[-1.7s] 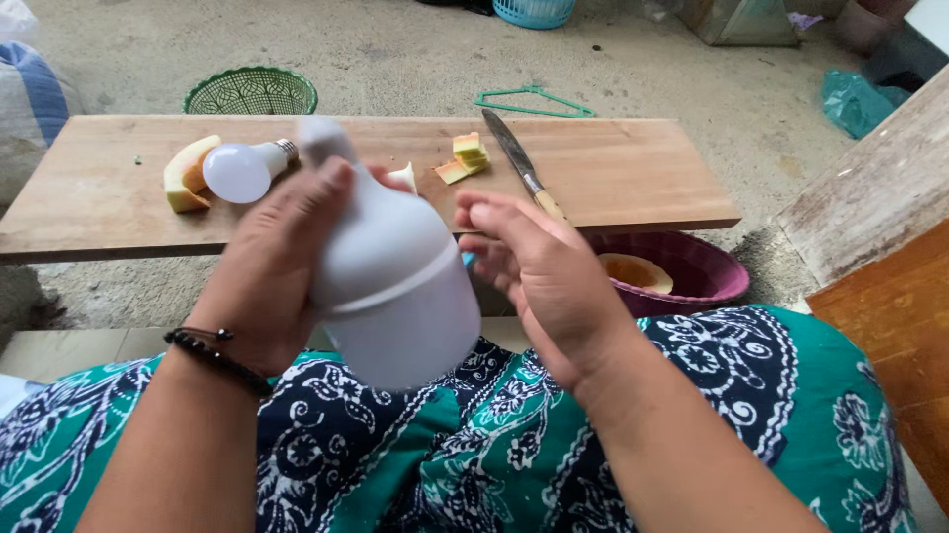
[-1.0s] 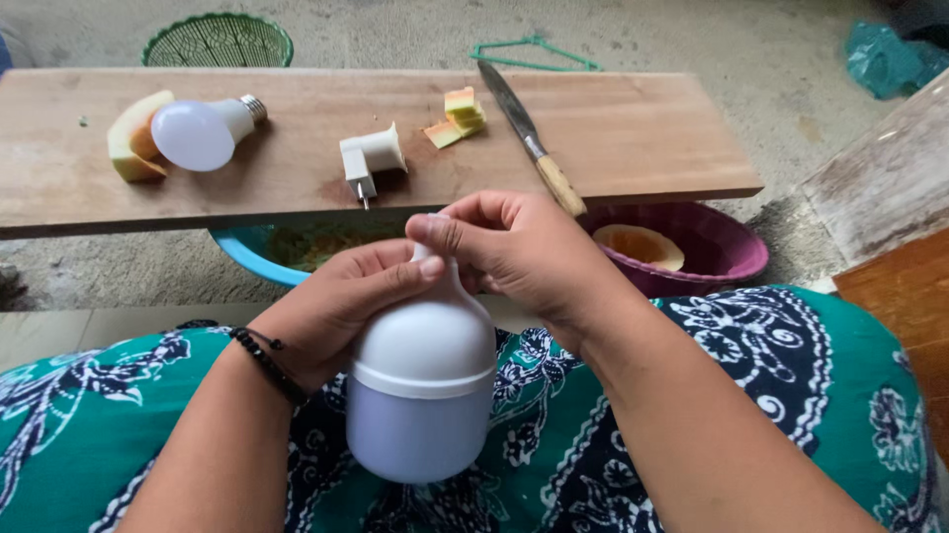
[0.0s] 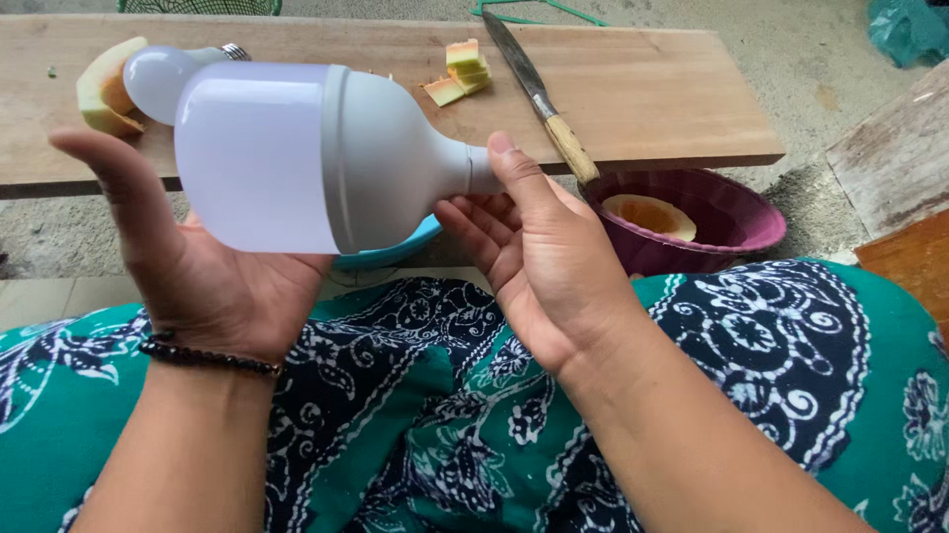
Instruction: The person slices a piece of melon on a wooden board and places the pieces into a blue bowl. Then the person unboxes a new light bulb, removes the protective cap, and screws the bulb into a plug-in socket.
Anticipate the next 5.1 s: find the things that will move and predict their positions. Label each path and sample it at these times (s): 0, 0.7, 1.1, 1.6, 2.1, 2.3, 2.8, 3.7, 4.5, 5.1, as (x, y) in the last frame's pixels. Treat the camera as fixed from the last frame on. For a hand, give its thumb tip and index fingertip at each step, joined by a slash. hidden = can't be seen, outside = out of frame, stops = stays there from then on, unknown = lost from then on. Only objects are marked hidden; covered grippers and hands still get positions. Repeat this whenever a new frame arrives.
large white LED bulb: (319, 158) (296, 162) (290, 170) (295, 174) (290, 172) (288, 172) (288, 171) (280, 167) (227, 146) (161, 100)
small translucent protective cap: (482, 169) (467, 153) (462, 158) (468, 171) (469, 162) (465, 162) (460, 162) (463, 152) (430, 127) (500, 142)
left hand: (97, 182)/(242, 74) (138, 129)/(237, 60) (139, 134)/(241, 77) (136, 124)/(242, 82) (142, 128)/(229, 73) (138, 134)/(228, 74) (147, 136)/(239, 77) (121, 126)/(227, 65) (32, 58)/(124, 22) outside/(105, 13)
right hand: (506, 140)/(467, 168) (457, 156)/(454, 133) (441, 166)/(449, 121) (434, 187)/(435, 153) (441, 163)/(450, 139) (443, 165)/(441, 154) (430, 182)/(442, 134) (447, 159)/(447, 120) (413, 158)/(425, 81) (484, 152)/(485, 116)

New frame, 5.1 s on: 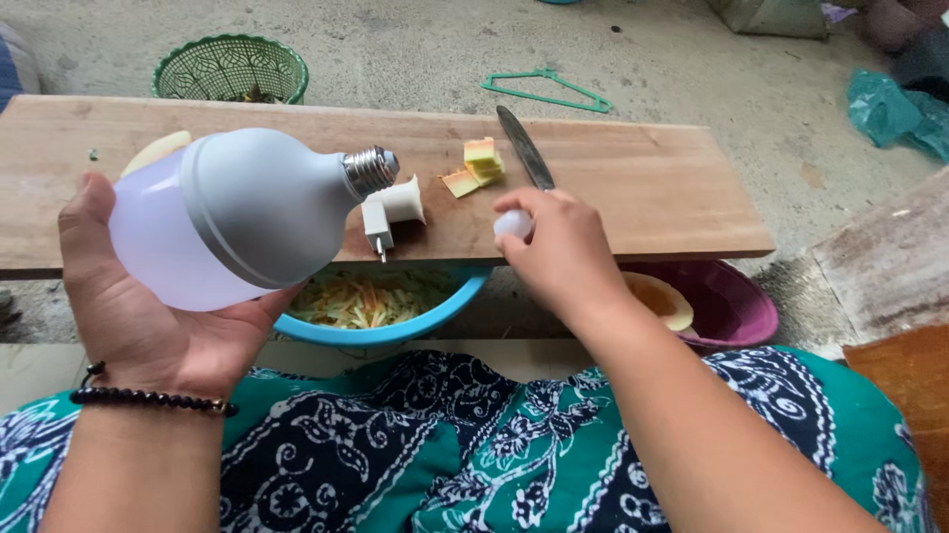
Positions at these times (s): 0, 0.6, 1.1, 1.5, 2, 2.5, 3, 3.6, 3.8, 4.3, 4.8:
large white LED bulb: (240, 213) (280, 163) (489, 155) (531, 207) (510, 275) (484, 340) (421, 233) (103, 258) outside outside outside
white plug-in bulb socket: (390, 209) (390, 209) (390, 209) (412, 200) (385, 219) (353, 279) (288, 257) outside outside outside outside
left hand: (81, 171)/(200, 138) (96, 145)/(252, 96) (349, 155)/(357, 147) (430, 226)/(409, 183) (403, 240)/(408, 195) (387, 310)/(394, 271) (316, 258)/(331, 239) (40, 370)/(60, 291) outside outside outside
right hand: (500, 238)/(502, 206) (371, 227)/(416, 150) (481, 175)/(569, 103) (506, 222)/(581, 154) (496, 286)/(490, 209) (482, 278)/(451, 287) (523, 201)/(454, 179) (70, 165)/(200, 129) outside/(107, 166) outside outside

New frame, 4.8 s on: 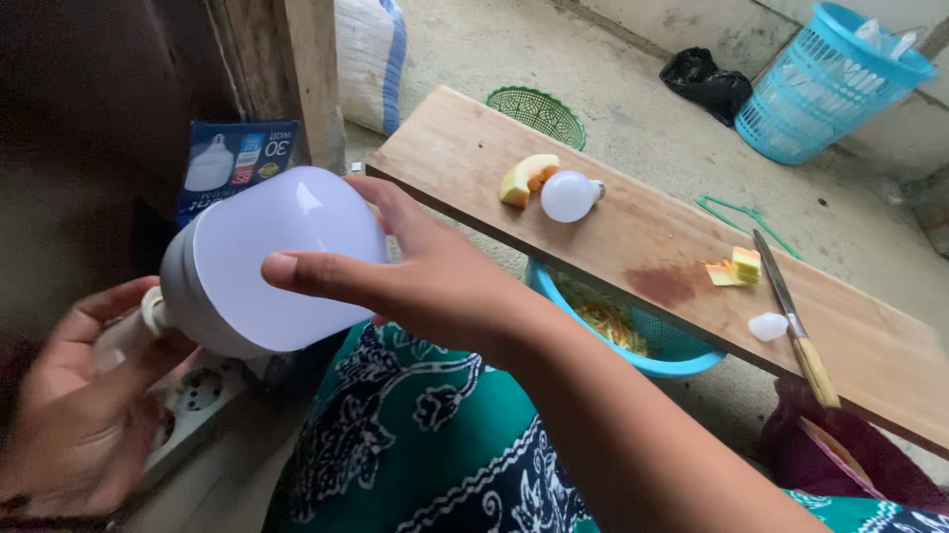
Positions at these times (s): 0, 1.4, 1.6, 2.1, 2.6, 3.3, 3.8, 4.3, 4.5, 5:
large white LED bulb: (267, 266) (351, 248) (425, 240) (531, 237) (571, 249) (597, 253) (614, 260) (672, 286) (662, 278) (693, 279)
white plug-in bulb socket: (129, 335) (171, 226) (259, 216) (393, 171) (438, 167) (476, 159) (455, 152) (518, 191) (510, 192) (528, 195)
left hand: (180, 335)/(154, 290) (165, 289)/(192, 240) (271, 234)/(275, 203) (404, 188)/(420, 172) (435, 168)/(478, 159) (471, 169)/(498, 149) (439, 175)/(479, 125) (518, 221)/(534, 160) (510, 216)/(523, 157) (525, 212)/(547, 176)
right hand: (290, 270)/(350, 190) (432, 209)/(432, 239) (516, 200)/(484, 217) (647, 236)/(592, 228) (727, 272)/(609, 270) (765, 287)/(646, 254) (776, 341)/(726, 245) (920, 335)/(671, 306) (798, 378)/(708, 282) (911, 343)/(761, 257)

